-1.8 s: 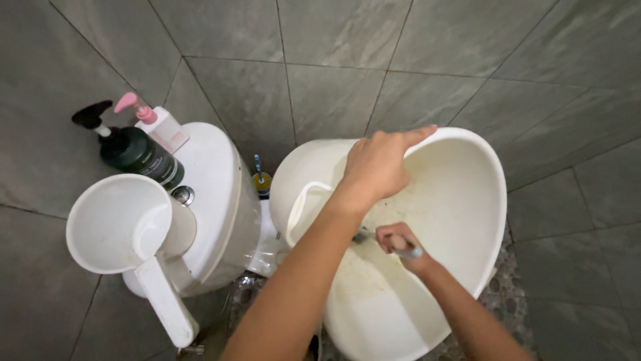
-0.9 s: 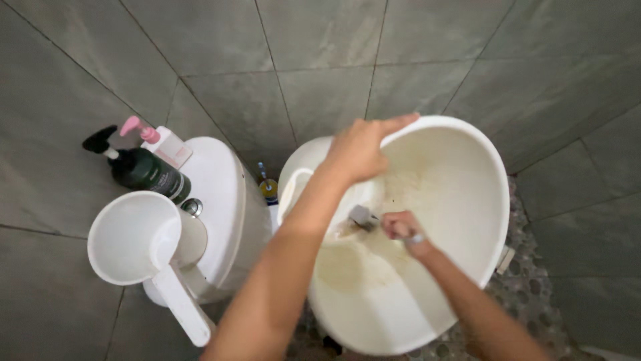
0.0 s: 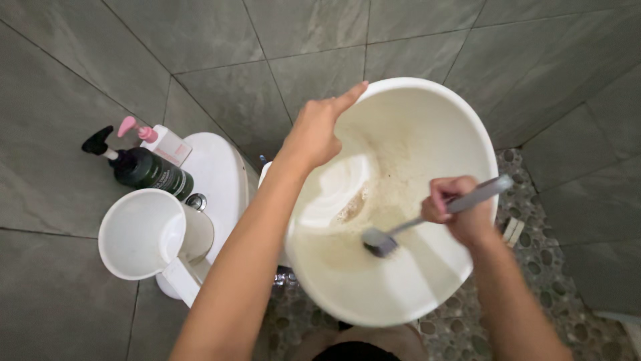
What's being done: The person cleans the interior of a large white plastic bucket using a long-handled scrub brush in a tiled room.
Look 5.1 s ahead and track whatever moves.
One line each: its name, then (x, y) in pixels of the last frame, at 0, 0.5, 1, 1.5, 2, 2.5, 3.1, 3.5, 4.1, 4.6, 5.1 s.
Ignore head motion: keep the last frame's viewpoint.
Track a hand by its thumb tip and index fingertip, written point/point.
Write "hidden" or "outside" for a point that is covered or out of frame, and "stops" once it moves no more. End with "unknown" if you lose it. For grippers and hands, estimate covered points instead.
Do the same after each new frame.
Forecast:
large white plastic bucket: (386, 201) (383, 207) (392, 207) (398, 210) (405, 215) (401, 218) (401, 213) (402, 214) (395, 213) (396, 207) (396, 208)
gray long-handled scrub brush: (433, 216) (428, 220) (455, 240) (458, 258) (439, 287) (475, 293) (449, 283) (456, 269) (453, 241) (426, 265) (437, 248)
left hand: (325, 138)/(364, 82) (334, 146)/(372, 89) (338, 149)/(377, 94) (346, 149)/(383, 92) (375, 148)/(420, 97) (379, 148)/(424, 100) (396, 142)/(440, 99) (422, 110)/(401, 110) (409, 106)/(383, 83) (411, 99)/(385, 83) (405, 99)/(381, 93)
right hand: (442, 187)/(450, 209) (442, 194)/(450, 215) (492, 212)/(493, 238) (487, 243)/(484, 262) (458, 280)/(467, 291) (539, 304)/(515, 319) (468, 284)/(463, 300) (478, 281)/(469, 295) (465, 257)/(465, 267) (464, 287)/(442, 283) (469, 237)/(460, 259)

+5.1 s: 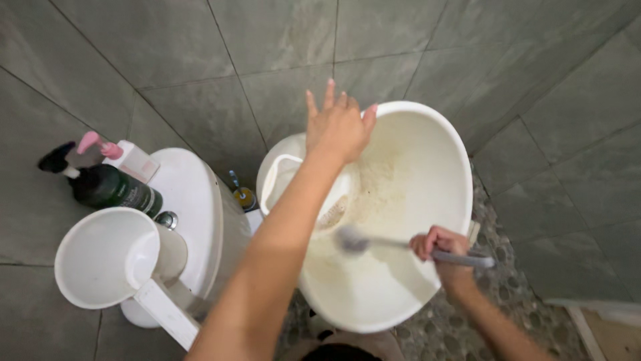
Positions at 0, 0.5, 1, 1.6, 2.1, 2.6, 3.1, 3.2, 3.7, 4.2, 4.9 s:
gray long-handled scrub brush: (413, 248) (399, 229) (374, 262) (397, 215) (384, 225) (412, 273) (415, 260) (431, 241) (400, 268) (460, 257) (433, 281)
left hand: (373, 110)/(350, 106) (376, 113)/(354, 103) (383, 114)/(360, 107) (372, 111)/(353, 104) (377, 112)/(357, 109) (392, 109)/(373, 113) (393, 114)/(372, 117) (389, 113)/(372, 119) (392, 111)/(373, 117) (395, 111)/(377, 117) (407, 124)/(384, 120)
right hand: (441, 235)/(434, 256) (413, 249)/(411, 252) (385, 263)/(387, 270) (415, 222)/(409, 233) (388, 237)/(389, 242) (421, 301)/(427, 301) (452, 257)/(436, 275) (467, 260)/(444, 271) (432, 268)/(419, 284) (500, 261)/(474, 278) (483, 273)/(461, 297)

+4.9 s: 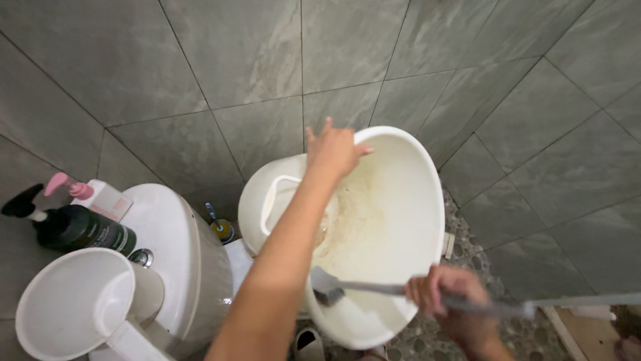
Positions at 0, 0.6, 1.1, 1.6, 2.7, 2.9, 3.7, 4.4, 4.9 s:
large white plastic bucket: (353, 229) (333, 221) (329, 232) (332, 250) (341, 235) (346, 238) (345, 233) stops
gray long-handled scrub brush: (409, 292) (393, 254) (342, 298) (346, 299) (341, 207) (336, 219) (351, 192) (306, 246) (309, 244)
left hand: (372, 148)/(351, 145) (255, 174)/(261, 153) (237, 201)/(236, 176) (237, 212)/(239, 184) (241, 220)/(238, 196) (249, 234)/(240, 214) (253, 238)/(231, 205) (260, 247)/(228, 215) (258, 247)/(227, 209)
right hand: (450, 278)/(434, 304) (423, 222)/(403, 244) (351, 303)/(355, 315) (358, 295)/(349, 305) (368, 238)/(359, 209) (353, 240)/(348, 216) (365, 210)/(363, 190) (338, 269)/(327, 242) (335, 274)/(321, 244)

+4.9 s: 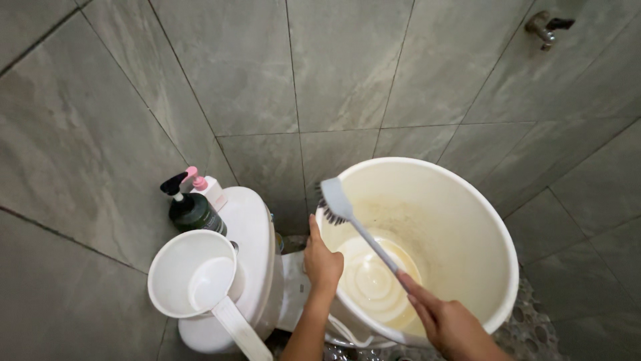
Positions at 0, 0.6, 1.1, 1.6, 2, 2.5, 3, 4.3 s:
large white plastic bucket: (413, 256) (409, 254) (408, 247) (409, 246) (412, 244) (411, 246) (411, 243) (409, 239)
gray long-handled scrub brush: (387, 261) (386, 255) (370, 241) (386, 221) (393, 225) (386, 240) (374, 248) (374, 232)
left hand: (331, 256)/(310, 217) (333, 256)/(309, 217) (339, 259)/(308, 220) (340, 266)/(310, 232) (339, 233)/(311, 205) (328, 222)/(316, 183) (328, 226)/(315, 186) (329, 220)/(315, 189)
right hand: (409, 294)/(398, 264) (407, 289)/(398, 258) (390, 270)/(381, 242) (390, 236)/(392, 218) (411, 273)/(401, 259) (416, 274)/(415, 299) (396, 281)/(399, 310) (398, 251)/(400, 275)

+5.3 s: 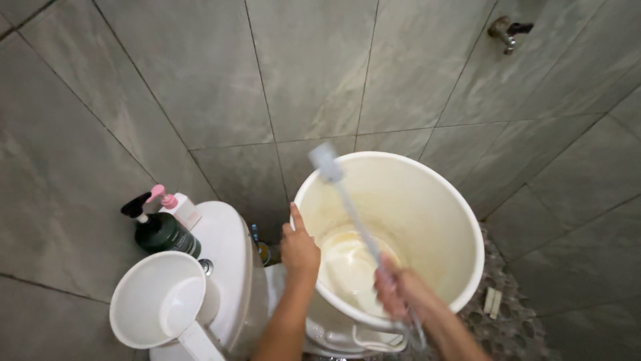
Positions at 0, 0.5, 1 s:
gray long-handled scrub brush: (367, 239) (381, 231) (394, 218)
right hand: (382, 260)/(387, 286) (394, 246)/(393, 270) (400, 235)/(394, 256)

